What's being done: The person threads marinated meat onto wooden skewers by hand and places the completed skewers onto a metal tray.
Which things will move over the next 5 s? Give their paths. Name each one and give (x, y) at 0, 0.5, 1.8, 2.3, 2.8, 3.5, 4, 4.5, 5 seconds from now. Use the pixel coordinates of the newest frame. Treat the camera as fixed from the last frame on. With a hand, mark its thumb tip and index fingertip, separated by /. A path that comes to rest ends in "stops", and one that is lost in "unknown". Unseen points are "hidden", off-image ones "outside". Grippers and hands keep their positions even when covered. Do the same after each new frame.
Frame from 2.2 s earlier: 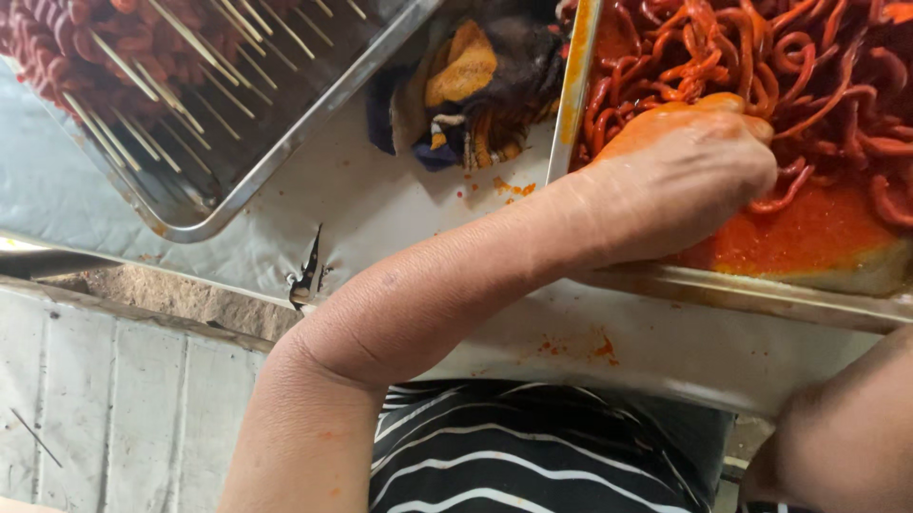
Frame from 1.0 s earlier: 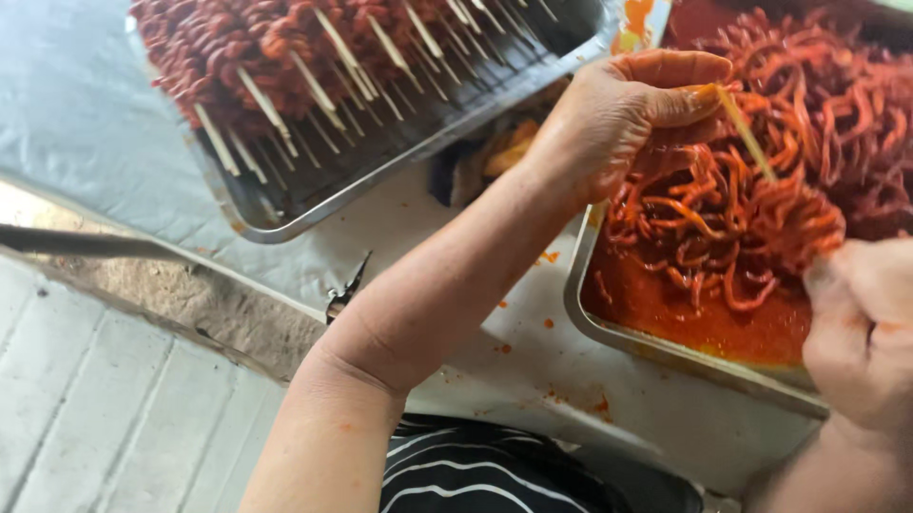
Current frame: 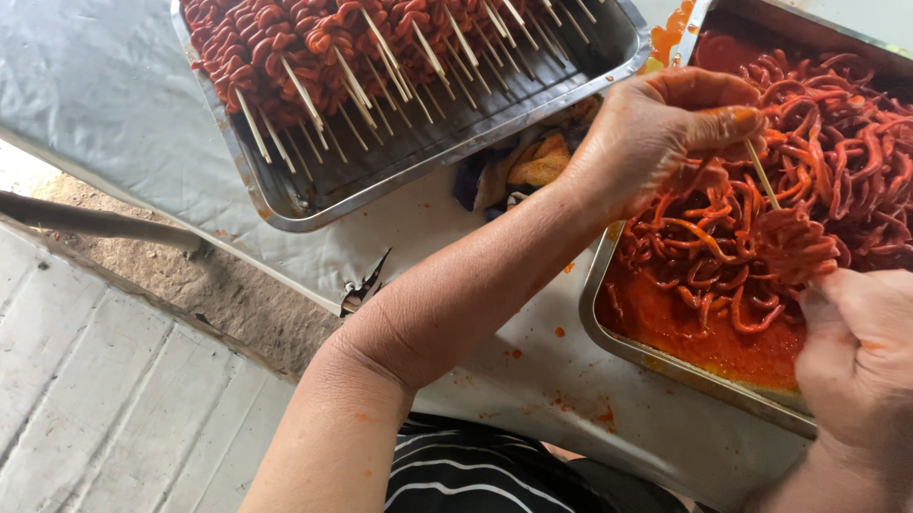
wooden skewer with red meat: (785, 225) (795, 223) (804, 219) (819, 222) (806, 225) (801, 229) (812, 219) (822, 214) (828, 223)
red marinated meat strand: (728, 150) (740, 141) (746, 128) (763, 118) (742, 128) (757, 144) (771, 122) (783, 118) (779, 132)
left hand: (749, 109)/(750, 94) (746, 90)/(732, 133) (754, 123)/(773, 97) (748, 105)/(761, 88) (757, 100)/(760, 77) (785, 125)/(777, 109) (744, 84)/(754, 94) (744, 90)/(757, 86) (747, 110)/(754, 97)
right hand: (818, 307)/(814, 295) (820, 305)/(819, 286) (828, 299)/(829, 293) (843, 304)/(840, 284) (843, 310)/(840, 293) (831, 307)/(835, 289) (836, 309)/(842, 289) (848, 305)/(852, 287) (853, 306)/(848, 290)

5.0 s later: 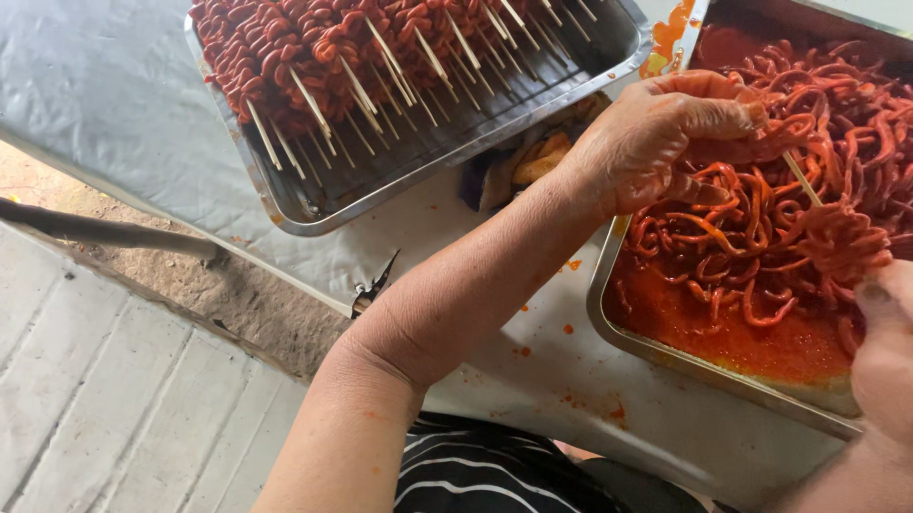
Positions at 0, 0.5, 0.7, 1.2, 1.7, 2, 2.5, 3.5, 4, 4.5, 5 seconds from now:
wooden skewer with red meat: (832, 222) (834, 226) (831, 227) (824, 227) (820, 226) (812, 228) (797, 223) (806, 209) (846, 209) (879, 208) outside
red marinated meat strand: (776, 133) (783, 126) (780, 134) (777, 129) (764, 137) (772, 136) (761, 139) (803, 191) hidden hidden hidden
left hand: (743, 111)/(751, 99) (754, 78)/(754, 69) (755, 95)/(772, 88) (745, 110)/(754, 87) (745, 126)/(753, 102) (753, 119)/(767, 96) (750, 112)/(770, 104) (793, 199)/(791, 186) (693, 265)/(714, 272) (706, 275)/(700, 283) (785, 286)/(800, 290)
right hand: (860, 305)/(855, 289) (851, 307)/(843, 291) (848, 305)/(841, 289) (841, 305)/(837, 290) (843, 312)/(840, 297) (840, 316)/(843, 305) (827, 302)/(814, 289) (821, 299)/(812, 283) unknown

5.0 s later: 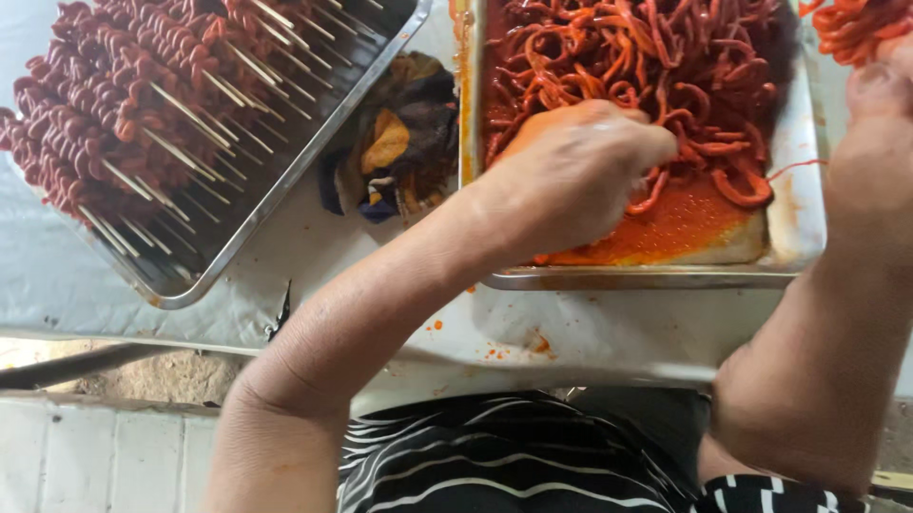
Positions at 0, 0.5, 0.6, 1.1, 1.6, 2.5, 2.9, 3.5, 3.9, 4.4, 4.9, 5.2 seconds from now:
wooden skewer with red meat: (860, 21) (876, 38) (869, 41) (823, 41) (843, 20) hidden hidden (726, 36) (704, 48) (719, 54) (653, 91) (644, 100)
red marinated meat strand: hidden hidden hidden (671, 103) (665, 72) (673, 113) (605, 106) (569, 90) (549, 96) (560, 89) (531, 78) (519, 67)
left hand: (627, 169)/(641, 168) (733, 204)/(715, 201) (696, 196)/(683, 201) (659, 125)/(674, 103) (665, 60)/(657, 62) (708, 15)/(740, 9) (600, 75)/(652, 7) (538, 75)/(551, 48) (543, 72)/(561, 54) (539, 68)/(553, 55) (516, 48)/(537, 28) (502, 43)/(514, 47)
right hand: (860, 109)/(838, 100) (895, 108)/(880, 99) (891, 110)/(876, 101) (845, 111)/(829, 96) (847, 100)/(826, 91) unknown

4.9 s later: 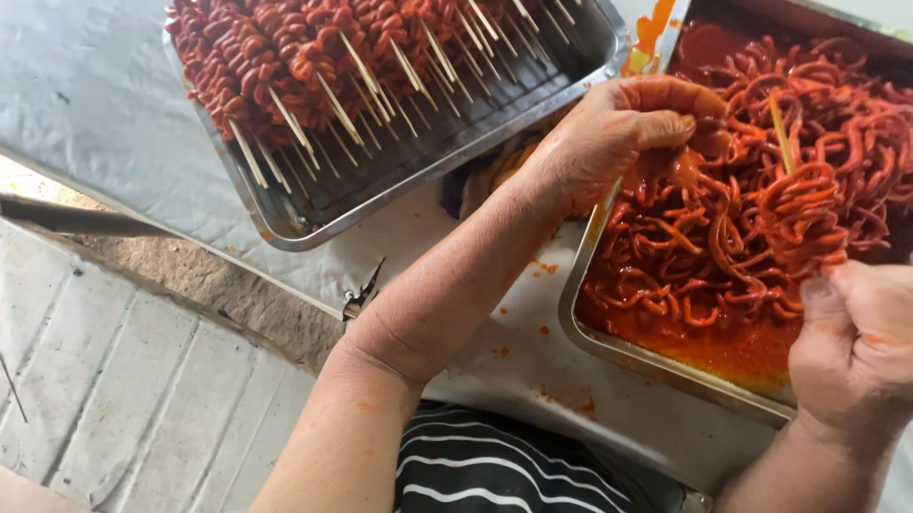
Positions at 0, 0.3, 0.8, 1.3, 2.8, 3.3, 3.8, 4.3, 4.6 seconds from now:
wooden skewer with red meat: (797, 200) (783, 203) (761, 217) (758, 220) (784, 203) (767, 205) (763, 212) (764, 211) (755, 212)
red marinated meat strand: (699, 147) (691, 132) (697, 130) (710, 147) (723, 150) (727, 155) (717, 131) (712, 130) (714, 146)
left hand: (703, 117)/(724, 105) (688, 106)/(693, 112) (687, 105)/(706, 91) (705, 121)/(719, 107) (730, 119)/(711, 176) (701, 131)/(723, 122) (699, 114)/(707, 96) (699, 114)/(703, 96) (711, 134)/(713, 113)
right hand: (819, 298)/(819, 283) (809, 304)/(809, 289) (802, 306)/(807, 294) (800, 303)/(805, 295) (802, 298)/(800, 289) (789, 294)/(794, 281) (788, 296)/(794, 288) (803, 302)/(804, 291) (809, 304)/(801, 288)

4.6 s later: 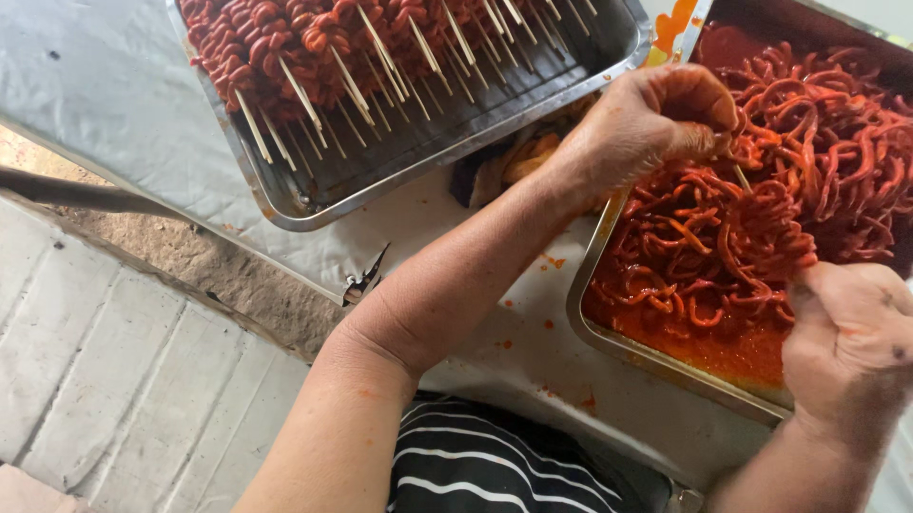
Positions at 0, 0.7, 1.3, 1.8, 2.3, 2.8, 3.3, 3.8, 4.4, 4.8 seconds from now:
wooden skewer with red meat: (763, 217) (772, 222) (768, 224) (798, 208) (788, 204) (785, 215) (813, 207) (779, 214) (796, 210) (782, 206)
red marinated meat strand: (732, 148) (728, 141) (730, 160) (759, 136) (766, 127) (750, 147) (785, 125) (743, 142) (753, 137) (745, 137)
left hand: (731, 136)/(733, 116) (721, 116)/(730, 93) (735, 141)/(737, 124) (742, 107)/(725, 147) (732, 95)/(751, 97) (737, 121)/(750, 119) (755, 130)/(776, 91) (727, 107)/(734, 82) (744, 104)/(755, 95) (741, 108)/(758, 103)
right hand: (810, 308)/(804, 292) (806, 307)/(807, 291) (805, 315)/(805, 301) (817, 304)/(817, 298) (817, 301)/(819, 290) (818, 302)/(824, 292) (828, 299)/(837, 298) (815, 308)/(813, 295) (814, 308)/(812, 296) (820, 303)/(808, 290)

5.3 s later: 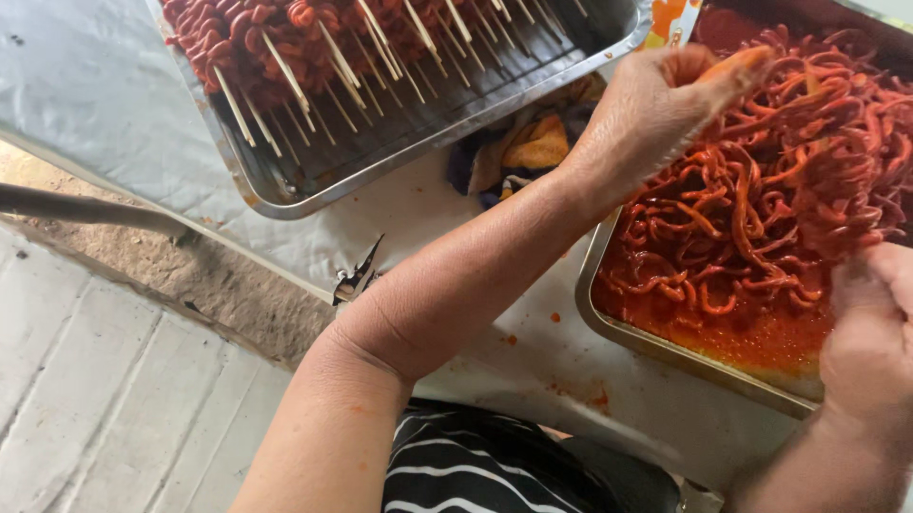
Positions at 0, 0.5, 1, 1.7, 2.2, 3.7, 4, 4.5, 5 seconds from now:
wooden skewer with red meat: (835, 171) (792, 178) (800, 182) (859, 173) (811, 185) (845, 166) (874, 174) (877, 148) (782, 181)
red marinated meat strand: (802, 100) (762, 118) (761, 121) (838, 100) (764, 122) (831, 119) (835, 136) (840, 98) (754, 129)
left hand: (765, 76)/(745, 111) (726, 75)/(748, 74) (738, 79)/(749, 66) (784, 102)/(812, 68) (733, 75)/(747, 58) (792, 112)/(808, 100) (789, 216)/(799, 205) (762, 85)/(756, 67) (725, 94)/(745, 101)
right hand: (853, 283)/(844, 277) (824, 283)/(819, 272) (833, 291)/(828, 274) (873, 273)/(855, 258) (846, 297)/(844, 281) (845, 292)/(845, 282) (871, 283)/(878, 286) (879, 263)/(879, 254) (819, 279)/(822, 264)

